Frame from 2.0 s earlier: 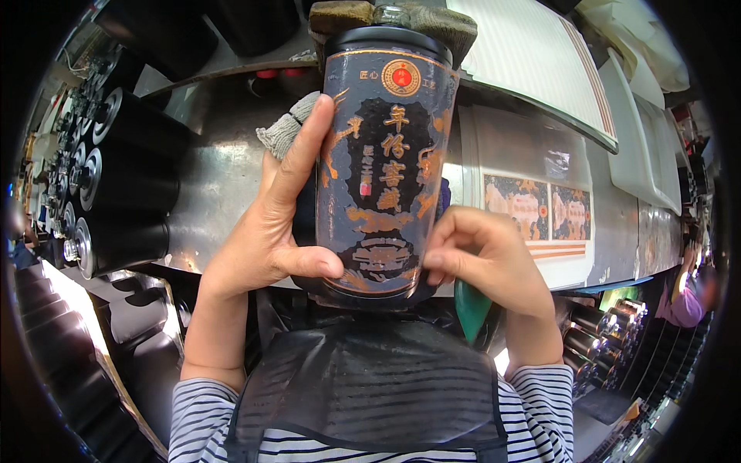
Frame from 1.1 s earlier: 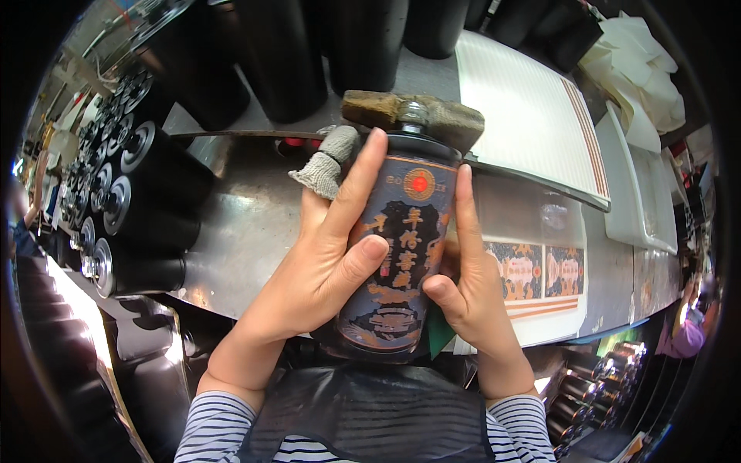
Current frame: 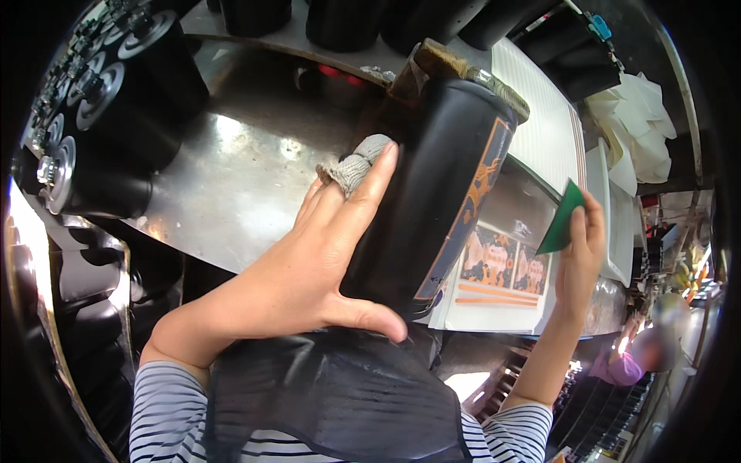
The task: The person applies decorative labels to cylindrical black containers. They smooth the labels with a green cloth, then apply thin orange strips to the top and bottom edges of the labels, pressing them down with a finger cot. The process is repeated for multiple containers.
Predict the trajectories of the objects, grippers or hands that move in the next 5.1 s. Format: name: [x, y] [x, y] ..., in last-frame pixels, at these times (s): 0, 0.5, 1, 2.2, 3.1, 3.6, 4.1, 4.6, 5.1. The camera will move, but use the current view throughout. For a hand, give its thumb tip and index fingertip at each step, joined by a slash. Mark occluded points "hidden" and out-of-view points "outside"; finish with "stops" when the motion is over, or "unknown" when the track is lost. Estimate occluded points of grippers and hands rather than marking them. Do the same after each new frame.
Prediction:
black bottle with decorative label: [438, 199] [433, 200] [429, 191] [413, 189] [401, 182] [395, 184] [405, 193] [421, 192] [433, 198]
green scraper card: [562, 222] [408, 269] [363, 292] [435, 174] [488, 108] [415, 323] [439, 255] [491, 149] [349, 363]
left hand: [396, 316]/[387, 156] [364, 335]/[349, 178] [361, 288]/[372, 174] [367, 291]/[343, 174] [366, 280]/[350, 185] [361, 284]/[354, 193] [352, 276]/[359, 185] [369, 296]/[366, 183] [347, 287]/[360, 180]
right hand: [582, 206]/[568, 187] [490, 273]/[484, 250] [371, 348]/[356, 337] [493, 183]/[514, 145] [465, 226]/[469, 215] [472, 266]/[469, 267] [489, 232]/[497, 221] [508, 190]/[512, 181] [401, 301]/[380, 271]

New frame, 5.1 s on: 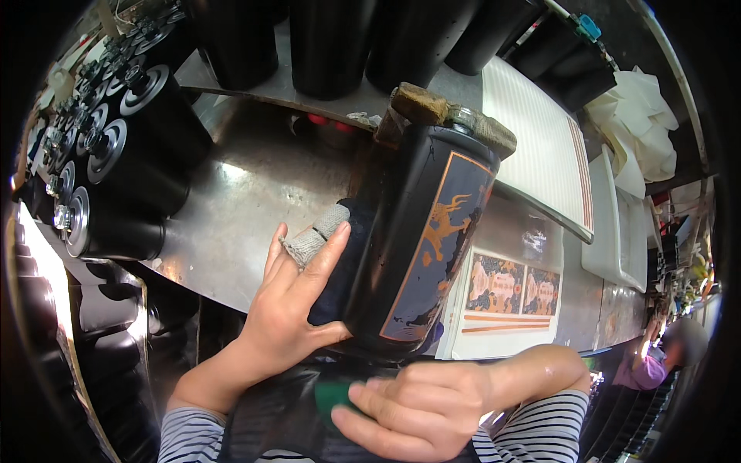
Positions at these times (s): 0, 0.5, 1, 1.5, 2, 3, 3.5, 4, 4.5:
black bottle with decorative label: [423, 237] [402, 232] [432, 222] [431, 216] [439, 218] [394, 225] [427, 242] stops
green scraper card: [338, 399] [506, 258] [473, 295] [460, 298] [487, 199] [472, 382] [487, 390] [507, 400] [546, 332]
thin orange strip: [507, 330] [507, 330] [507, 330] [507, 330] [507, 330] [510, 323] [507, 357] [487, 375] [506, 275]
left hand: [347, 326]/[347, 229] [362, 352]/[343, 200] [444, 250]/[353, 129] [447, 254]/[349, 133] [431, 296]/[425, 173] [351, 322]/[329, 222] [458, 396]/[459, 390] [491, 371]/[476, 380] [474, 280]/[447, 274]
right hand: [389, 343]/[362, 320] [509, 258]/[506, 253] [462, 207]/[457, 243] [452, 227]/[454, 244] [499, 221]/[533, 171] [466, 352]/[469, 330] [467, 383]/[477, 380] [485, 365]/[486, 349] [516, 276]/[518, 269]

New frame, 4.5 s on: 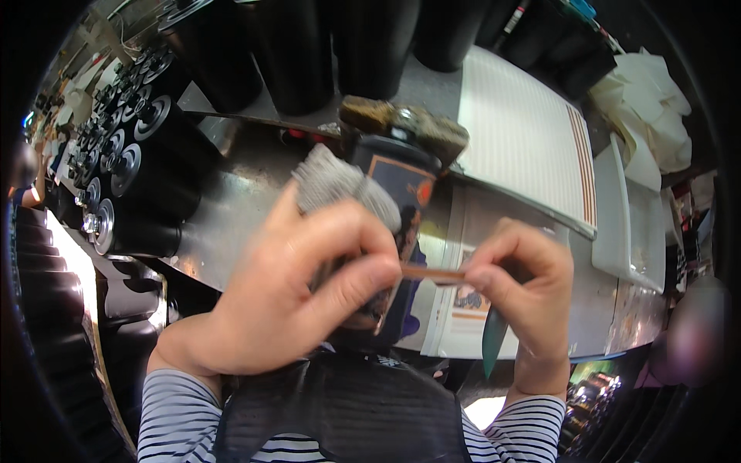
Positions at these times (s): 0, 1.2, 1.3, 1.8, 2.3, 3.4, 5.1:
black bottle with decorative label: [388, 231] [378, 228] [377, 226] [372, 220] [390, 227] [378, 233] [389, 236]
green scraper card: [493, 338] [473, 236] [475, 235] [477, 236] [476, 236] [493, 246] [502, 252]
thin orange strip: [434, 274] [412, 178] [405, 173] [406, 165] [394, 163] [415, 168] [397, 168]
left hand: [395, 276]/[373, 269] [364, 151]/[348, 146] [357, 140]/[349, 118] [363, 130]/[365, 105] [391, 240]/[393, 167] [382, 246]/[357, 147] [382, 244]/[443, 184]
right hand: [460, 277]/[466, 270] [434, 174]/[451, 178] [436, 174]/[453, 177] [440, 176]/[464, 179] [437, 174]/[457, 180] [457, 176]/[461, 185] [480, 171]/[472, 191]

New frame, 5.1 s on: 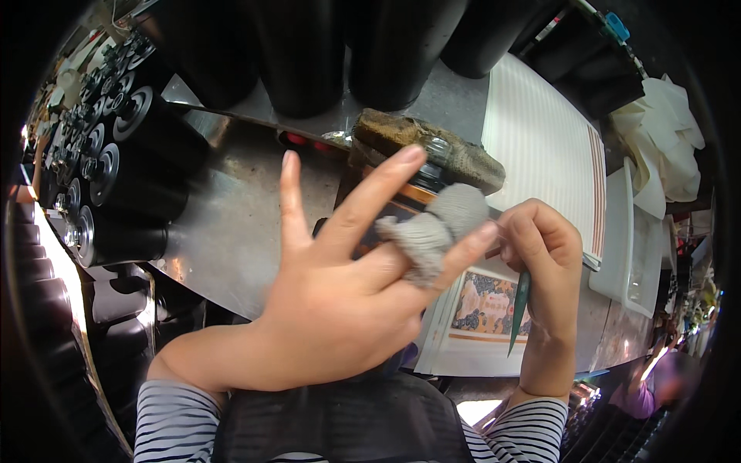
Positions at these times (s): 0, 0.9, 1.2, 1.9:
black bottle with decorative label: [399, 272] [391, 268] stops
green scraper card: [520, 307] [521, 302] [505, 309] [504, 317]
thin orange strip: [417, 197] [405, 181] [426, 196] [432, 194]
left hand: [394, 290]/[473, 234] [439, 290]/[502, 226] [393, 277]/[360, 165] [409, 287]/[354, 156]
right hand: [512, 217]/[497, 233] [524, 211]/[506, 226] [488, 222]/[494, 228] [496, 221]/[497, 228]

